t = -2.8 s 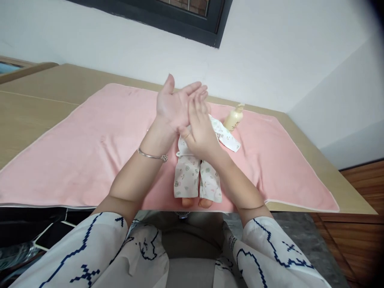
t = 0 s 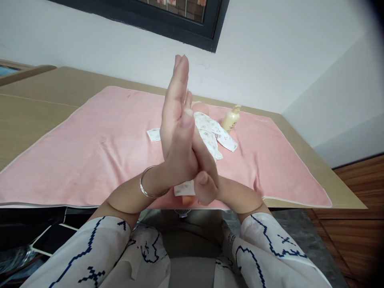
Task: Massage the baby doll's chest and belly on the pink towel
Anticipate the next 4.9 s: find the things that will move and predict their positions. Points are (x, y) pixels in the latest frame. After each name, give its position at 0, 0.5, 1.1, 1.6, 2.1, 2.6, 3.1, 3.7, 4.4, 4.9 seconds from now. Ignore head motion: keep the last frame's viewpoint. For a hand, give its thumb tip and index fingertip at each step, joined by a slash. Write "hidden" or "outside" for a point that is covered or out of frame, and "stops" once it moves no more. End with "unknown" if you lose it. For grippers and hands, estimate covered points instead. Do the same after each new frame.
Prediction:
baby doll in white patterned pajamas: (206, 142) (206, 142) (198, 153) stops
left hand: (192, 105)/(204, 56) (231, 128)/(240, 101) (189, 115)/(194, 115) (189, 117)/(194, 118) (191, 117)/(195, 118) (191, 117)/(195, 118) (195, 123)/(196, 118) (197, 123)/(198, 122) (197, 124)/(196, 124) (196, 123)/(193, 119)

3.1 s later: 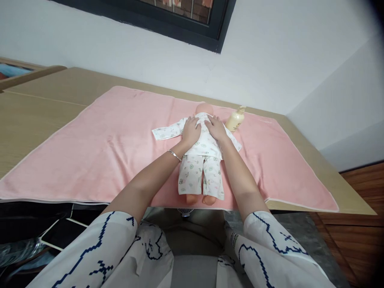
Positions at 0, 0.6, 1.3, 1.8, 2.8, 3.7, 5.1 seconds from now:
right hand: (205, 121)/(207, 116) (206, 123)/(205, 124) (208, 121)/(207, 124) (205, 123)/(207, 128) (205, 124)/(206, 126) (206, 121)/(205, 127) (207, 122)/(207, 121)

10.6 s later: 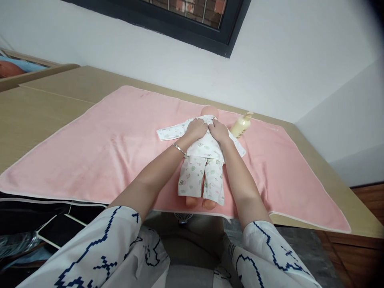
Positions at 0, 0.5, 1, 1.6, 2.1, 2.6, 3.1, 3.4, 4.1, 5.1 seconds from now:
right hand: (211, 123)/(210, 121) (211, 124)/(209, 126) (212, 124)/(210, 125) (211, 125)/(211, 127) (213, 125)/(211, 124) (213, 125)/(211, 125) (213, 125)/(211, 126) (212, 126)/(210, 130) (211, 126)/(209, 127) (211, 126)/(211, 121)

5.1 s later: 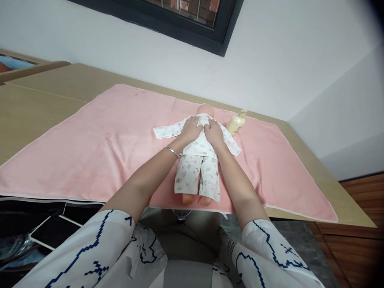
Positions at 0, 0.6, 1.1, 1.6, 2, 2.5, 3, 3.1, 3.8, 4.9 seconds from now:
left hand: (201, 125)/(199, 118) (200, 125)/(200, 117) (198, 122)/(199, 119) (198, 123)/(199, 119) (202, 125)/(199, 119) (225, 109)/(232, 113) (227, 107)/(238, 112) (226, 107)/(237, 113) (199, 83)/(236, 82) (179, 74)/(199, 46)
right hand: (207, 125)/(207, 119) (207, 124)/(207, 119) (206, 124)/(205, 117) (205, 125)/(203, 118) (209, 124)/(204, 118) (242, 118)/(245, 103) (236, 122)/(231, 115) (236, 122)/(232, 114) (211, 113)/(226, 85) (186, 180)/(198, 107)

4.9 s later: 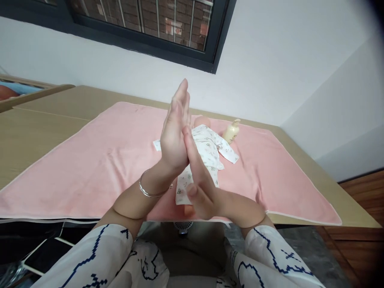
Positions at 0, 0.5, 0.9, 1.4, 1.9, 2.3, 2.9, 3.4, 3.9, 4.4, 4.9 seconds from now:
left hand: (176, 100)/(191, 76) (246, 163)/(239, 141) (220, 131)/(225, 87) (185, 100)/(190, 94) (193, 133)/(197, 129) (193, 134)/(197, 130) (194, 135)/(198, 131) (194, 135)/(198, 132) (194, 136)/(198, 131) (197, 135)/(199, 131) (199, 136)/(199, 131)

